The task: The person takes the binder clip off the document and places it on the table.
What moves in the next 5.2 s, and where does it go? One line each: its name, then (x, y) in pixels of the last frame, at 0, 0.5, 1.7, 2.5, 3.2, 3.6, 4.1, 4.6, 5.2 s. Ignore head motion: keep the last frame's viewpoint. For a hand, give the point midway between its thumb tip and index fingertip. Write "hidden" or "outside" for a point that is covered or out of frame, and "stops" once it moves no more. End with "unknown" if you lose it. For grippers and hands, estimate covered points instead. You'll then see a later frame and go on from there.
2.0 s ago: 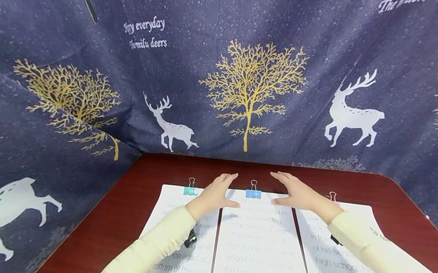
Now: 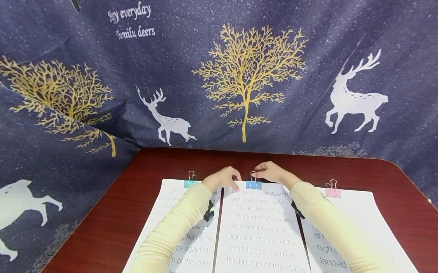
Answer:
left hand: (238, 188) (238, 187) (230, 183) (229, 183) (229, 183) (229, 184) (229, 184) (229, 184) (226, 177)
right hand: (253, 173) (252, 172) (252, 174) (253, 170) (252, 166) (251, 168) (250, 168) (251, 166) (256, 161)

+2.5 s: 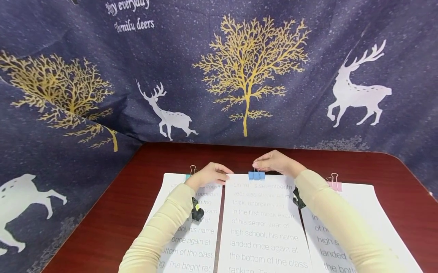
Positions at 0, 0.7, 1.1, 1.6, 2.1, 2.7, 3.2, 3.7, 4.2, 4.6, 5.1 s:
left hand: (230, 177) (230, 178) (230, 179) (230, 178) (230, 178) (227, 171) (236, 164) (257, 167) (271, 167) (282, 171) (293, 173)
right hand: (254, 165) (253, 161) (253, 163) (252, 163) (252, 160) (257, 156) (276, 149) (296, 146) (314, 146) (325, 152) (335, 163)

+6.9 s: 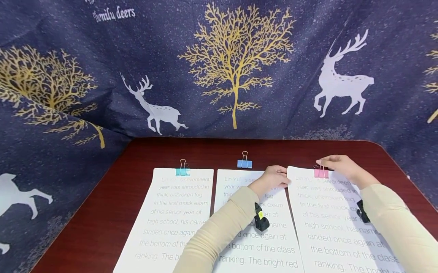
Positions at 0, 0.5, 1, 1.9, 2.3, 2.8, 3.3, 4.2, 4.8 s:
pink binder clip: (321, 173) (322, 172) (323, 172) (323, 172) (322, 171) (319, 170) (317, 164) (312, 162) (312, 164)
right hand: (319, 162) (319, 162) (319, 160) (321, 163) (320, 162) (318, 160) (316, 155) (310, 154) (308, 157)

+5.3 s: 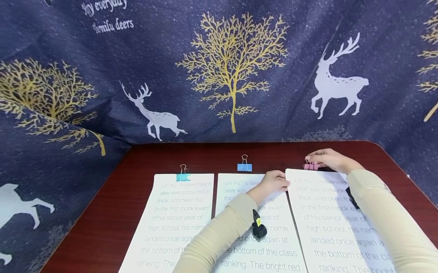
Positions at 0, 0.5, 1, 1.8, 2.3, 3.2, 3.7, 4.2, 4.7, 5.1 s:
left hand: (290, 182) (290, 178) (284, 171) (256, 161) (240, 159) (212, 155) (195, 154) (182, 155) (180, 159) (180, 161)
right hand: (307, 158) (307, 158) (305, 151) (289, 145) (276, 149) (249, 162) (244, 166) (234, 170) (223, 170) (220, 169)

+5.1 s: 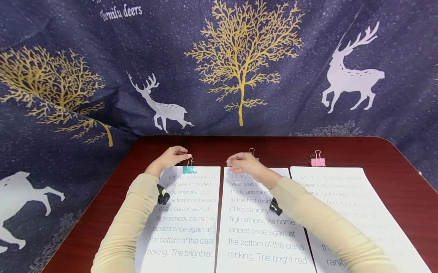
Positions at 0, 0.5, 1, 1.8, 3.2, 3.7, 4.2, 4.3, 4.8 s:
left hand: (187, 154) (189, 156) (188, 157) (189, 159) (188, 163) (188, 164) (188, 163) (188, 162) (187, 159)
right hand: (227, 163) (224, 168) (220, 170) (215, 174) (216, 174) (217, 175) (217, 176) (217, 176) (221, 178)

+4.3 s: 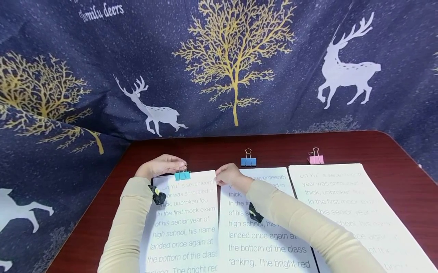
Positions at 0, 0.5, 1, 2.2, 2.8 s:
teal binder clip: (182, 175) (182, 172) (181, 169) (194, 169) (193, 169)
left hand: (183, 166) (181, 163) (180, 159) (195, 160) (194, 158)

